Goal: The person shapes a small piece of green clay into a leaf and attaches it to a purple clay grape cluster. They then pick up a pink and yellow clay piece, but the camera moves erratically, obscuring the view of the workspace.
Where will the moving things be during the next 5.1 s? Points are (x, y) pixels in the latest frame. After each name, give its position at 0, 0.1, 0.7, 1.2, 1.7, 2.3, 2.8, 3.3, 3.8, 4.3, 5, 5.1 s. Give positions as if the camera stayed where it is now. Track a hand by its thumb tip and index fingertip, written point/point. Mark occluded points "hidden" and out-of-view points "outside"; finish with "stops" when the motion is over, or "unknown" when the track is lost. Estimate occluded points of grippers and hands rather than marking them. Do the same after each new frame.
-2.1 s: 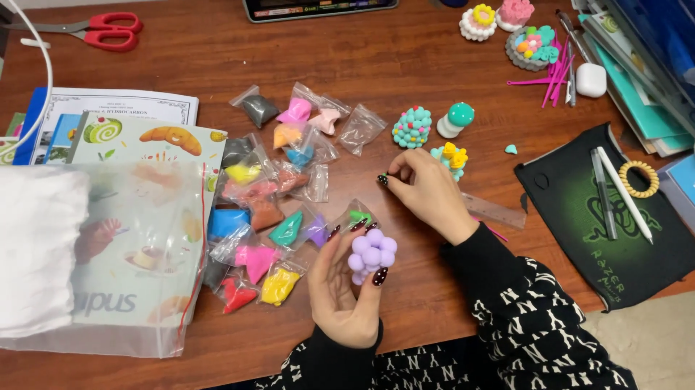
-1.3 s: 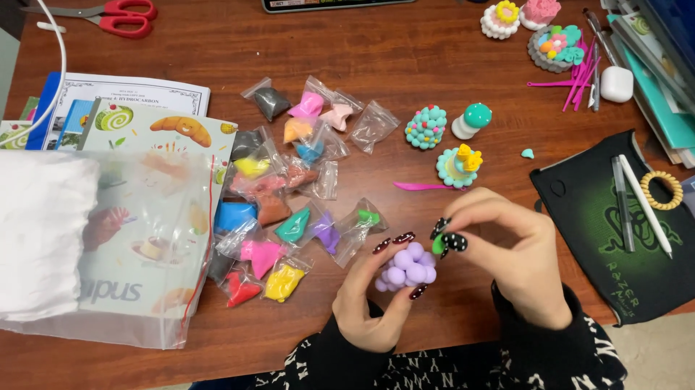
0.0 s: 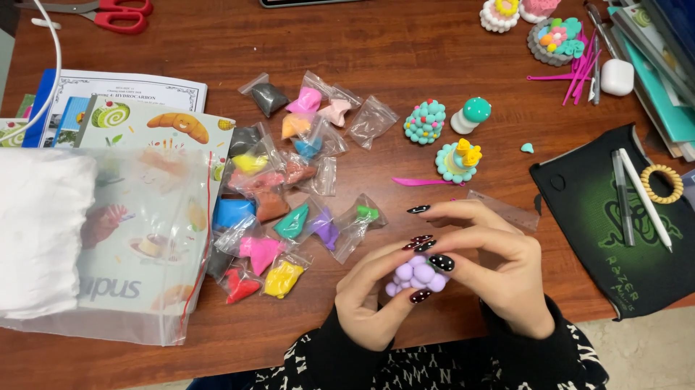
purple clay grape cluster: (417, 277) (420, 277) (406, 257) (413, 259) (412, 262) (421, 254) (542, 156) (493, 161) (490, 153) stops
small green clay leaf: (433, 265) (435, 265) (417, 238) (422, 248) (418, 251) (435, 239) (564, 141) (501, 141) hidden hidden hidden hidden
left hand: (417, 285)/(411, 252) (422, 287)/(418, 254) (389, 258)/(407, 229) (396, 258)/(416, 235) (399, 260)/(407, 245) (390, 250)/(415, 231) (374, 253)/(389, 226) (368, 265)/(382, 240) (349, 248)/(365, 264) (368, 252)/(390, 274) (292, 282)/(301, 268) (326, 275)/(335, 256)
right hand: (436, 256)/(428, 250) (444, 254)/(432, 248) (446, 261)/(426, 231) (415, 274)/(409, 229) (414, 272)/(407, 240) (427, 262)/(420, 233) (552, 157)/(559, 133) (502, 151)/(502, 147) outside/(611, 330) (575, 278)/(536, 304) (394, 263)/(374, 228) (390, 244)/(365, 210)

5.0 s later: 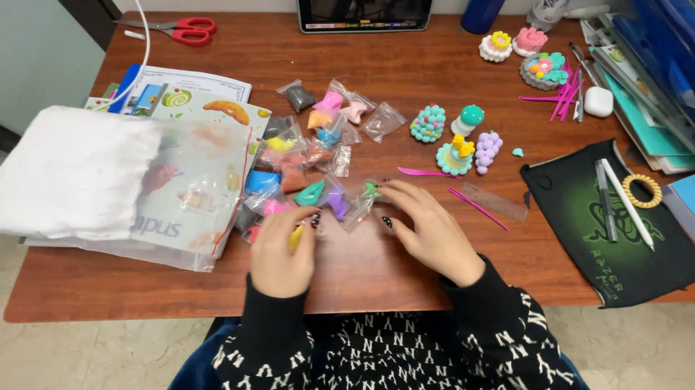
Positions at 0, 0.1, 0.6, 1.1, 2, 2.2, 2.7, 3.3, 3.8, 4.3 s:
bag of green clay: (367, 196) (368, 195) (393, 204) (399, 215) (416, 221) (405, 227) (416, 228) (407, 197) (382, 178) (389, 192)
left hand: (307, 224)/(316, 211) (336, 225)/(345, 207) (372, 214)/(379, 203) (397, 213)/(397, 193) (413, 217)/(422, 223) (415, 221)/(419, 215) (418, 229)/(435, 214) (416, 196)/(423, 181) (396, 172)/(395, 155) (410, 189)/(412, 163)
right hand: (394, 221)/(379, 190) (392, 211)/(372, 179) (411, 207)/(428, 170) (419, 196)/(412, 197) (457, 194)/(443, 201) (424, 210)/(417, 205) (439, 207)/(441, 212) (431, 187)/(425, 184) (408, 184)/(397, 161) (409, 188)/(400, 175)

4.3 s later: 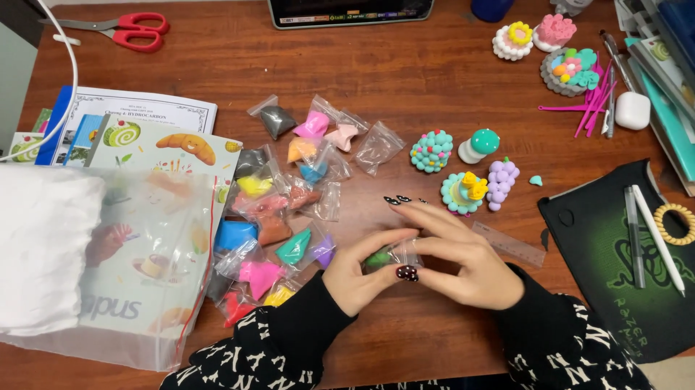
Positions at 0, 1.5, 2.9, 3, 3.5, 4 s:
bag of green clay: (386, 258) (409, 294) (370, 309) (338, 273) (294, 266) (292, 263)
left hand: (411, 268)/(412, 229) (404, 279)/(406, 266) (377, 302)/(370, 296) (340, 274)/(334, 263) (307, 263)/(297, 264) (306, 255)/(296, 264)
right hand: (410, 268)/(399, 250) (423, 282)/(443, 294) (377, 282)/(379, 302) (320, 257)/(335, 264) (284, 183)/(277, 157) (296, 134)/(290, 108)

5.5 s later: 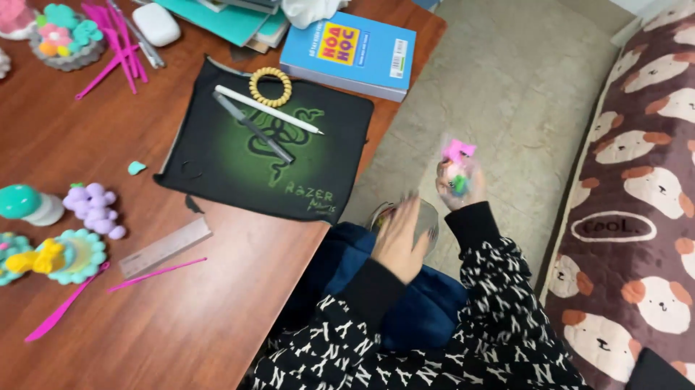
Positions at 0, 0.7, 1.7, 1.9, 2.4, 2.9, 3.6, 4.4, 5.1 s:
bag of hot pink clay: hidden hidden outside outside hidden hidden (496, 194) hidden hidden
bag of golden yellow clay: hidden hidden outside outside outside (336, 237) (492, 174) hidden hidden
bag of red clay: hidden hidden hidden outside hidden hidden (460, 171) hidden hidden
left hand: (426, 230)/(418, 195) (401, 296)/(398, 267) outside outside outside (216, 319)/(233, 300) (470, 166)/(469, 166) (396, 239)/(397, 235) outside
right hand: (459, 155)/(450, 150) (452, 159)/(460, 150) outside outside outside (275, 290)/(261, 211) (471, 180)/(471, 169) (413, 205)/(413, 216) (246, 266)/(194, 255)

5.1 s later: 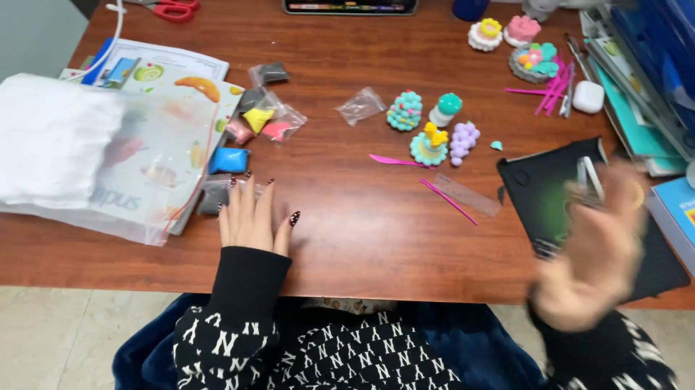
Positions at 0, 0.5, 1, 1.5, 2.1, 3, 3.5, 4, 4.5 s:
bag of bright blue clay: (229, 160) (234, 158) (244, 133) (293, 118) outside hidden hidden hidden hidden
bag of black clay: (269, 74) (255, 77) hidden hidden hidden hidden hidden hidden hidden
small bag of lemon yellow clay: (257, 118) (257, 118) (267, 160) (307, 151) outside hidden hidden hidden hidden
bag of coral clay: (277, 129) (277, 129) (282, 182) hidden hidden hidden hidden hidden hidden
small bag of salmon clay: (239, 131) (239, 131) (239, 131) (239, 131) (239, 131) (239, 131) (239, 131) (292, 85) (534, 321)
left hand: (291, 221)/(275, 184) (277, 206)/(248, 167) (251, 148)/(239, 122) (296, 124)/(290, 97) outside outside/(577, 373) (355, 153)/(362, 140) (288, 96)/(289, 91) (500, 312)/(523, 300)
right hand: (546, 252)/(588, 216) (248, 79)/(251, 61) (263, 124)/(251, 115) (324, 121)/(321, 99) outside outside (671, 362)/outside (537, 255)/(556, 233) (526, 332)/(528, 318)

